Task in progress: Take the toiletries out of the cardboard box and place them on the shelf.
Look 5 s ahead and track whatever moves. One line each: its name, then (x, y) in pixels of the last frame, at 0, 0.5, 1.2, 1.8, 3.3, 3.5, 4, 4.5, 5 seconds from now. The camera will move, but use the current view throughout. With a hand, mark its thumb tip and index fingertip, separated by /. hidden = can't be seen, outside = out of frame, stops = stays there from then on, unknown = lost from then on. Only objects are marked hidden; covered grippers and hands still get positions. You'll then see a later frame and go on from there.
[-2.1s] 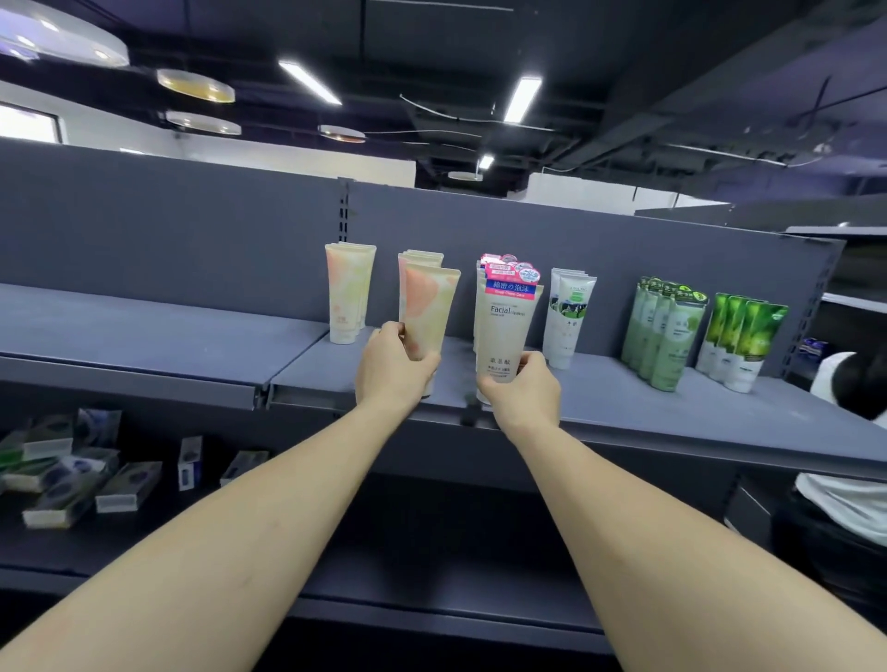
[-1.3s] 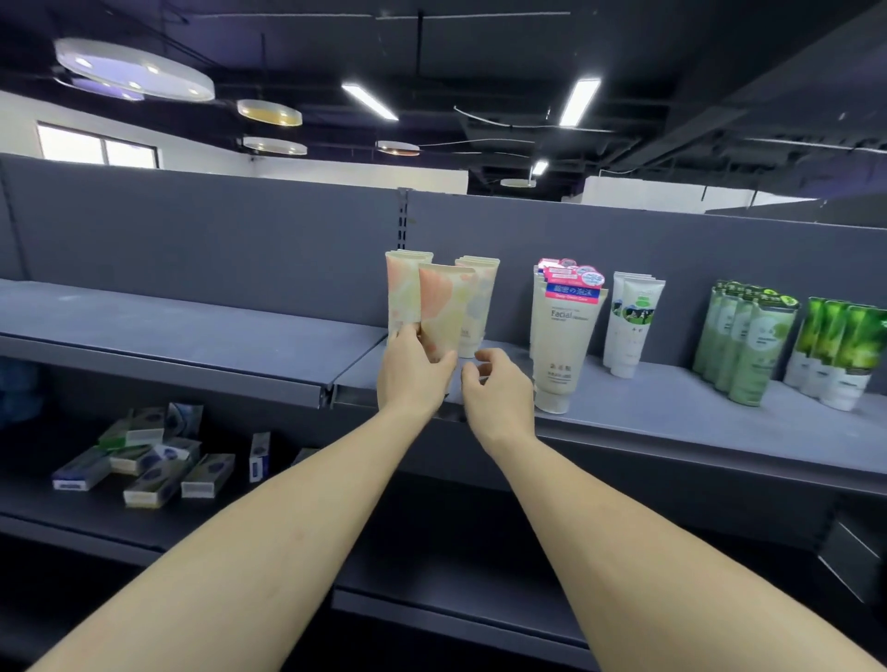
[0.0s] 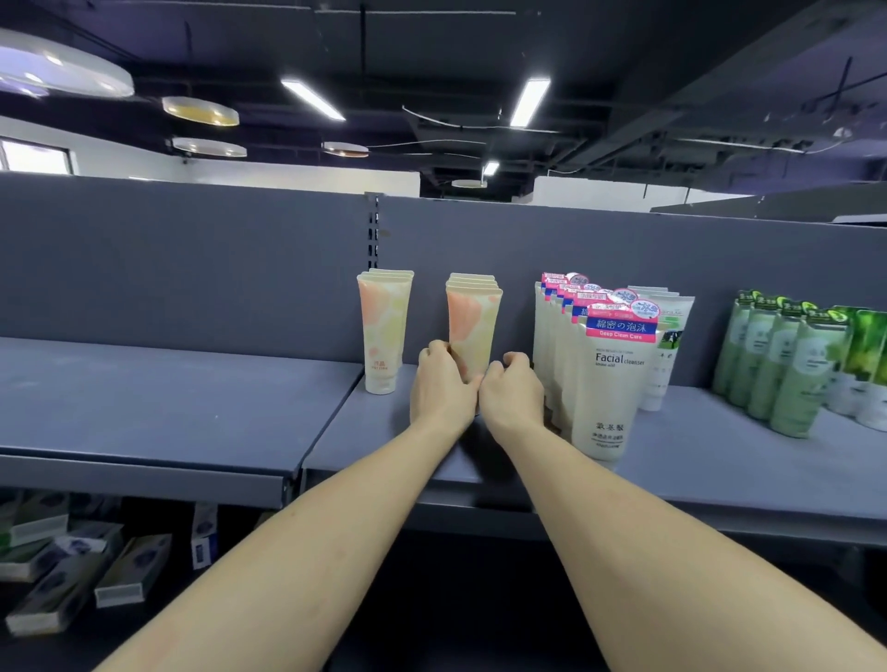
left hand: (487, 371)/(456, 358) (486, 378)/(436, 359) (446, 663)/(447, 619) outside outside outside outside outside outside
right hand: (503, 363)/(509, 356) (512, 379)/(513, 376) (534, 656)/(590, 571) outside outside outside outside outside outside

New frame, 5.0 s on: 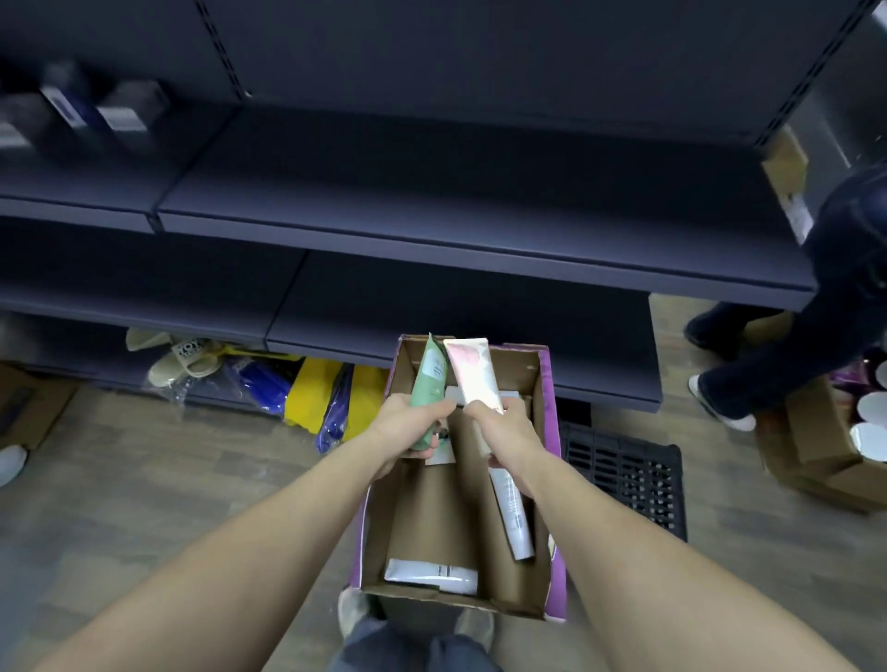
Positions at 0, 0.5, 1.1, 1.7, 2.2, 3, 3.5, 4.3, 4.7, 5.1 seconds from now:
light green tube: (428, 388) (344, 322) (337, 327) (111, 106) hidden hidden hidden hidden hidden hidden
pink and grey pastel tube: (478, 387) (454, 336) (448, 311) (380, 154) hidden hidden hidden outside outside outside
left hand: (453, 404)/(446, 416) (384, 354)/(374, 345) (405, 344)/(399, 342) (365, 211)/(328, 188) outside outside outside outside outside outside
right hand: (474, 407)/(488, 405) (443, 350)/(466, 353) (445, 322)/(471, 342) (409, 211)/(461, 217) outside outside outside outside outside outside

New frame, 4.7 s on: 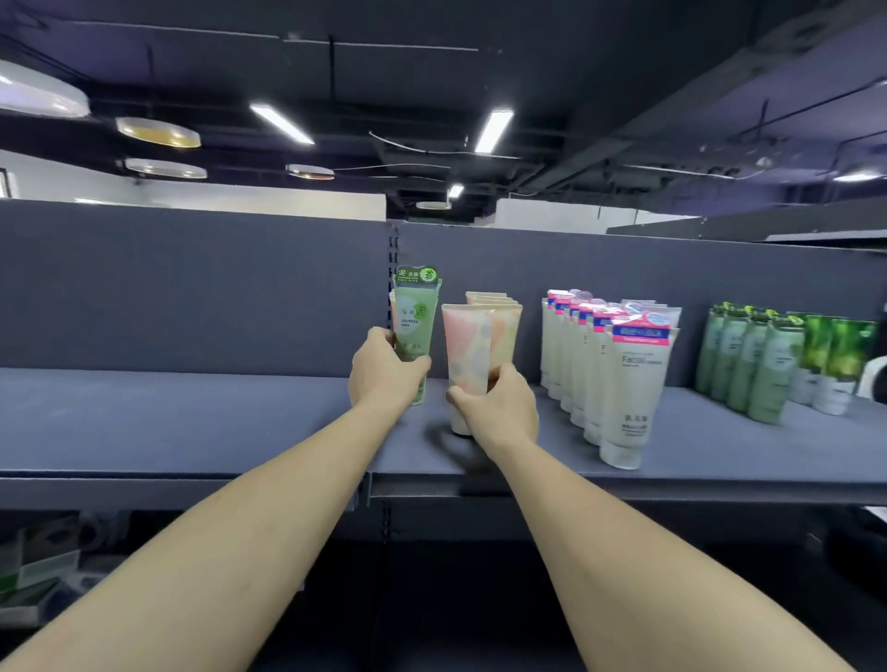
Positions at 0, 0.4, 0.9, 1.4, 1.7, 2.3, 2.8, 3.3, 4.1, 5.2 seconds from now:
light green tube: (413, 330) (443, 340) (436, 341) (453, 341) (492, 353) (860, 508) outside (831, 373) (805, 370) (801, 378)
pink and grey pastel tube: (468, 364) (508, 367) (515, 368) (528, 362) (560, 387) outside outside outside outside (544, 399)
left hand: (425, 356)/(399, 340) (454, 370)/(426, 351) (451, 372)/(419, 354) (469, 375)/(438, 356) (512, 393)/(475, 369) outside/(815, 520) outside (851, 406)/(804, 386) (832, 407)/(760, 386) (467, 438)/(461, 435)
right hand: (453, 388)/(480, 381) (489, 393)/(517, 384) (492, 390)/(518, 382) (500, 384)/(524, 381) (529, 414)/(554, 407) outside outside outside outside (522, 436)/(536, 422)

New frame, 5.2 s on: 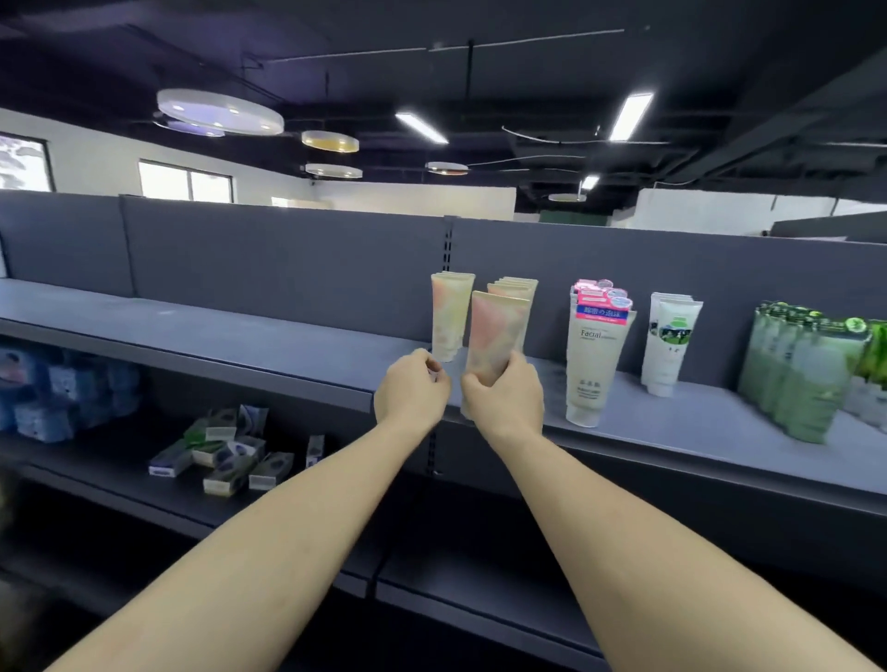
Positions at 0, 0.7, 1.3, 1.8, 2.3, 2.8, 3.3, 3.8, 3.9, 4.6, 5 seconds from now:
peach and yellow pastel tube: (513, 292) (513, 292) (513, 292) (503, 326) (437, 309) (440, 320) (439, 320) (436, 328) stops
pink and grey pastel tube: (492, 349) (501, 334) (515, 333) (537, 331) (509, 326) (506, 330) (500, 336) stops
left hand: (436, 369)/(436, 369) (469, 353)/(470, 341) (487, 349)/(478, 338) (502, 351)/(488, 344) (436, 331)/(424, 328) (439, 342)/(427, 337) (447, 347)/(414, 320) (442, 365)/(406, 349) (446, 368)/(423, 355) outside outside
right hand: (471, 373)/(490, 368) (484, 349)/(505, 348) (496, 350)/(514, 348) (516, 348)/(534, 350) (490, 341)/(510, 338) (487, 343)/(505, 346) (496, 357)/(518, 357) (518, 401)/(519, 427) (535, 427)/(536, 456) outside outside

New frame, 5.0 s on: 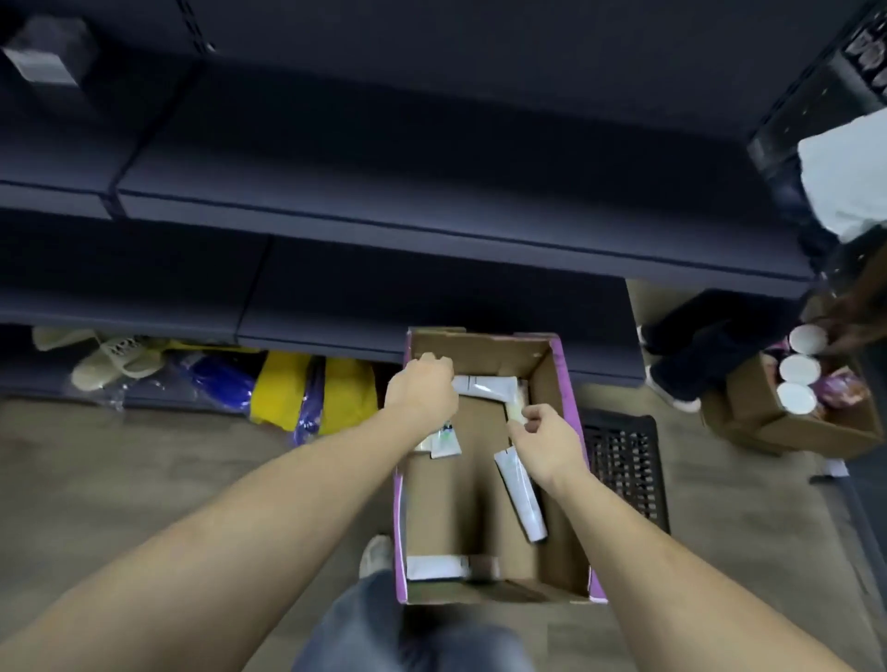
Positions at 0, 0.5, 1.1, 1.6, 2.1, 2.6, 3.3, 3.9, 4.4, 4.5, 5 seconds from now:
white tube with green cow print: (445, 439) (445, 439) (464, 417) (479, 415) (486, 401) (563, 271) hidden hidden hidden hidden hidden
white tube with green cow print: (520, 493) (516, 475) (503, 467) (503, 450) (528, 408) (578, 285) outside outside outside outside outside
left hand: (442, 383)/(444, 375) (445, 434)/(447, 421) (464, 415)/(461, 423) (490, 410)/(476, 426) (495, 420)/(466, 406) (525, 307)/(491, 279) outside outside outside outside outside
right hand: (515, 422)/(523, 412) (506, 490)/(525, 479) (496, 461)/(508, 459) (486, 442)/(495, 440) (518, 416)/(532, 407) (556, 306)/(577, 283) outside outside outside outside outside

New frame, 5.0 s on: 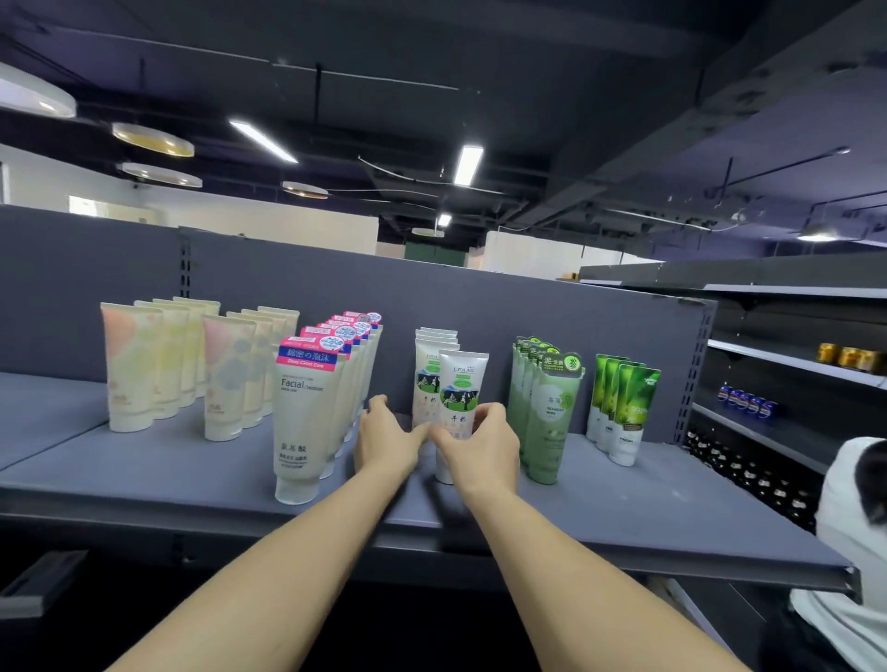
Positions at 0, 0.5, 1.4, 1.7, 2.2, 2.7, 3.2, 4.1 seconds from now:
white tube with green cow print: (457, 409) (429, 400) stops
left hand: (429, 425)/(383, 399) (395, 463)/(407, 452) (442, 615)/(429, 584) outside outside outside outside outside
right hand: (435, 428)/(467, 420) (402, 421)/(440, 417) (483, 633)/(521, 595) outside outside outside outside outside

